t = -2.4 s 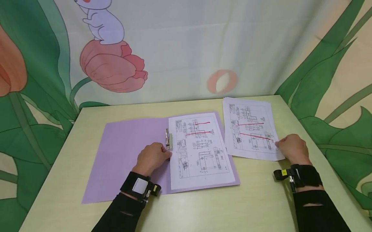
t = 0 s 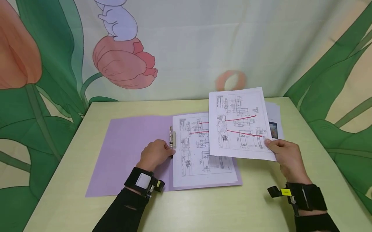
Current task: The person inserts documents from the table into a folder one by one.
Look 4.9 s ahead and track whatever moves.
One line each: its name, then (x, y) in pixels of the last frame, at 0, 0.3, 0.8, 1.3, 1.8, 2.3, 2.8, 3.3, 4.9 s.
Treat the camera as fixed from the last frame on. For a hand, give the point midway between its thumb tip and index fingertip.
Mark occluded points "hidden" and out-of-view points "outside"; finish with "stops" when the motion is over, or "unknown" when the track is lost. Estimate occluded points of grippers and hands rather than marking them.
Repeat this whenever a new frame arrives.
technical drawing sheet with two diverging red lines: (239, 125) (220, 132) (205, 147) (201, 146) stops
sheet with red highlighted text and two small photos: (274, 126) (274, 126) (274, 126) (274, 126) (274, 126) (274, 126) (274, 126) (274, 126) (264, 119)
right hand: (262, 140) (244, 147) (230, 160) (228, 160) (225, 158) (225, 158) (243, 151) (271, 144) (281, 138)

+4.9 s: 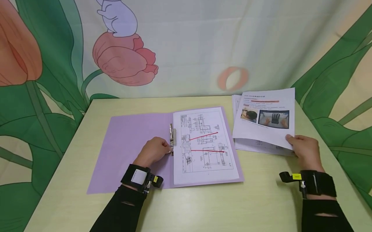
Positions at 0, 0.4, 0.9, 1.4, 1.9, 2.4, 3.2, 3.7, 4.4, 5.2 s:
sheet with red highlighted text and two small photos: (266, 117) (262, 115) (228, 125) (209, 135) (203, 142) stops
left hand: (170, 150) (170, 150) (170, 150) (170, 150) (170, 149) (170, 149) (171, 148) (170, 149) (173, 138) (173, 138)
right hand: (284, 136) (275, 133) (250, 143) (234, 152) (232, 153) (228, 153) (228, 156) (236, 152) (279, 138) (275, 143)

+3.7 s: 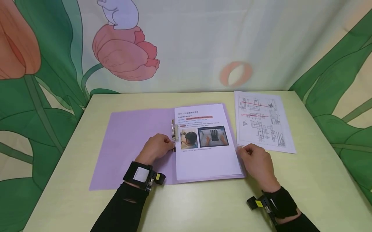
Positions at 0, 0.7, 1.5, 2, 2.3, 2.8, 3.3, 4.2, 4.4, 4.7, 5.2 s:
technical drawing sheet with two near-parallel red lines: (263, 121) (263, 121) (263, 121) (263, 120) (263, 120) (264, 119) (260, 110) (213, 141) (212, 141) (208, 141) (204, 142)
left hand: (172, 146) (175, 135) (175, 135) (175, 136) (175, 135) (175, 135) (175, 135) (172, 138) stops
right hand: (239, 150) (282, 136) (278, 140) (283, 138) (284, 138) (285, 133) (279, 128) (238, 156) (238, 156) (235, 157) (230, 157)

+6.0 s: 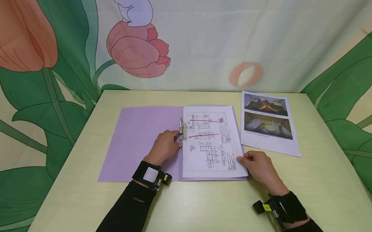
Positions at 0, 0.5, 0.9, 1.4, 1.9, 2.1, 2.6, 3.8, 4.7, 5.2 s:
sheet with two large photos: (268, 122) (268, 122) (268, 122) (268, 122) (268, 122) (270, 123) (270, 122) (272, 119) (250, 115) (222, 133)
right hand: (237, 158) (241, 155) (246, 151) (271, 140) (284, 141) (287, 141) (291, 143) (300, 136) (274, 138) (249, 150)

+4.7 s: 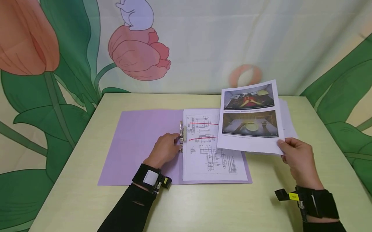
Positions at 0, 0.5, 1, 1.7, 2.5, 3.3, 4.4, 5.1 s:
sheet with two large photos: (250, 118) (223, 136) (221, 139) (220, 141) (214, 143) stops
text sheet with yellow highlighted title: (287, 122) (287, 122) (287, 122) (287, 122) (287, 122) (287, 122) (287, 122) (276, 123)
right hand: (275, 140) (250, 153) (247, 157) (246, 159) (241, 161) (239, 161) (280, 143) (288, 142)

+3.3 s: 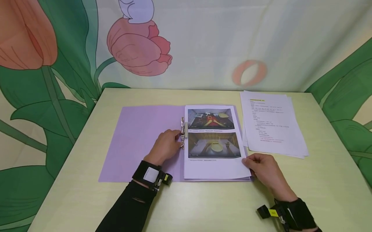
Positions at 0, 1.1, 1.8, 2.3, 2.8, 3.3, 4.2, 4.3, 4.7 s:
text sheet with yellow highlighted title: (271, 122) (271, 122) (272, 123) (271, 123) (277, 117) (281, 103) (225, 132) (222, 136) (217, 141)
right hand: (241, 159) (283, 141) (291, 141) (294, 142) (302, 136) (301, 131) (251, 155) (248, 157) (245, 161)

